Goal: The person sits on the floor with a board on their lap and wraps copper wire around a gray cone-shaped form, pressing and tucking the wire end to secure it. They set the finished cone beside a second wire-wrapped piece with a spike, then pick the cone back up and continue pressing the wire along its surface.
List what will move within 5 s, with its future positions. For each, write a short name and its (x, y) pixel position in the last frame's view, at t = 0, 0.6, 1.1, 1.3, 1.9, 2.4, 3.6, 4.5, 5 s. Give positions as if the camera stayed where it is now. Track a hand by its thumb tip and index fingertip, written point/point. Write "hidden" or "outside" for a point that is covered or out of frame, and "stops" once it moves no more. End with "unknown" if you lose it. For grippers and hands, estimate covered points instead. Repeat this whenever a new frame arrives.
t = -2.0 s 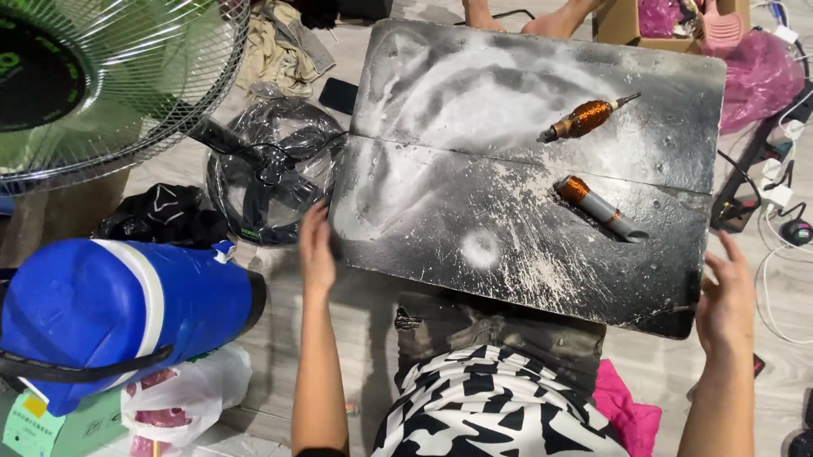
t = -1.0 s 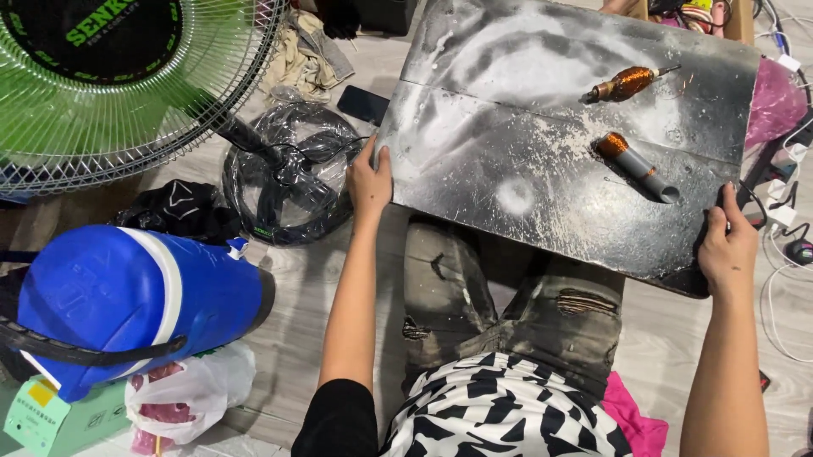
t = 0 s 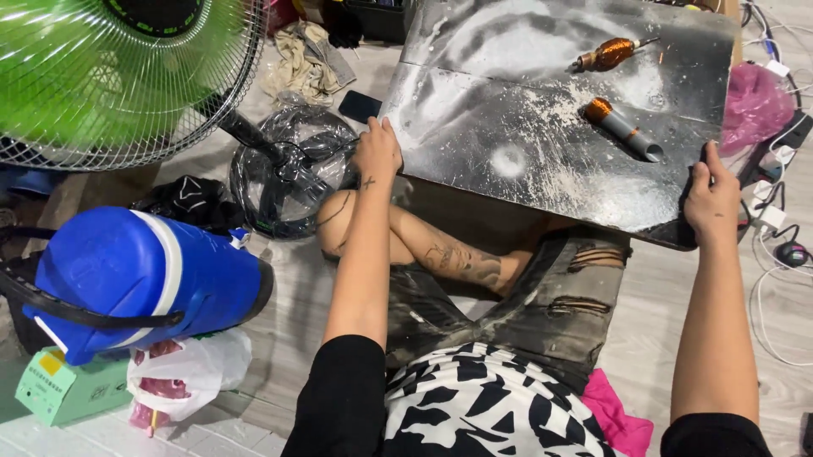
black and silver paint-stained board: (561, 96) (555, 102) (537, 144) (537, 143) (553, 128) (559, 120) (545, 94) (545, 119) (545, 119)
gray tube wound with copper wire: (624, 129) (629, 155) (610, 129) (610, 129) (610, 129) (610, 129) (610, 129) (646, 139) (631, 134)
dark smartphone: (361, 107) (361, 107) (361, 107) (338, 161) (282, 141) (233, 122) hidden hidden hidden
left hand: (385, 121)/(377, 131) (375, 135)/(371, 151) (354, 150)/(356, 136) (370, 156)/(366, 138) (320, 97)/(317, 94) (240, 101)/(233, 110) (398, 117)/(380, 101) (622, 168)/(655, 135) (626, 146)/(634, 120)
right hand: (700, 168)/(707, 146) (710, 193)/(720, 169) (695, 185)/(700, 156) (689, 170)/(695, 142) (696, 170)/(707, 142) (700, 158)/(710, 131) (699, 150)/(716, 123) (690, 144)/(669, 124) (668, 125)/(642, 120)

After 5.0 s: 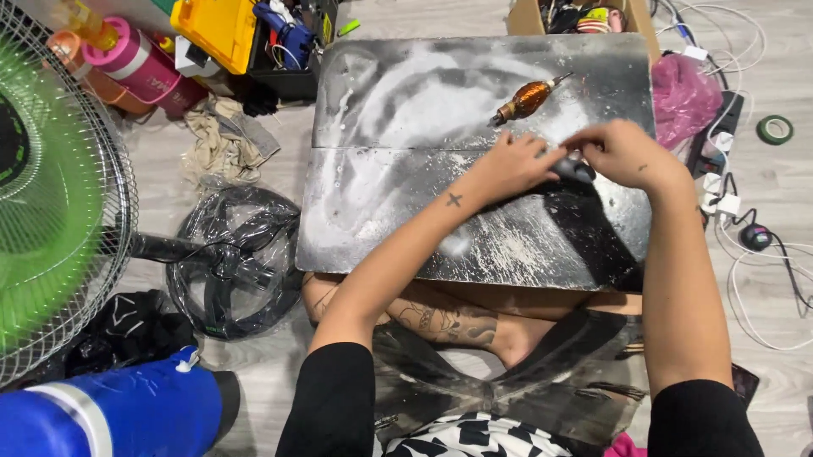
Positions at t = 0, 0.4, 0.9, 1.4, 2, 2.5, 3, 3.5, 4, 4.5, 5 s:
gray tube wound with copper wire: (559, 163) (483, 111) (469, 71) (447, 57) (459, 64) (455, 65) (468, 82) (478, 103) (475, 68) (485, 108) (479, 72)
copper-wound armature with spike shaft: (530, 98) (530, 98) (530, 98) (530, 98) (530, 98) (530, 98) (530, 98) (530, 98) (521, 73) (519, 69) (520, 61)
left hand: (558, 173)/(560, 148) (486, 123)/(486, 92) (467, 80)/(468, 66) (453, 67)/(453, 55) (467, 74)/(463, 62) (456, 70)/(465, 73) (462, 97)/(463, 82) (459, 105)/(471, 92) (460, 85)/(470, 54) (472, 106)/(486, 97) (459, 92)/(477, 57)
right hand: (589, 151)/(566, 148) (527, 101)/(495, 86) (490, 111)/(481, 106) (500, 108)/(485, 105) (490, 108)/(474, 88) (485, 100)/(478, 93) (486, 105)/(481, 98) (496, 96)/(487, 88) (493, 109)/(488, 109) (506, 94)/(498, 88) (495, 107)/(490, 103)

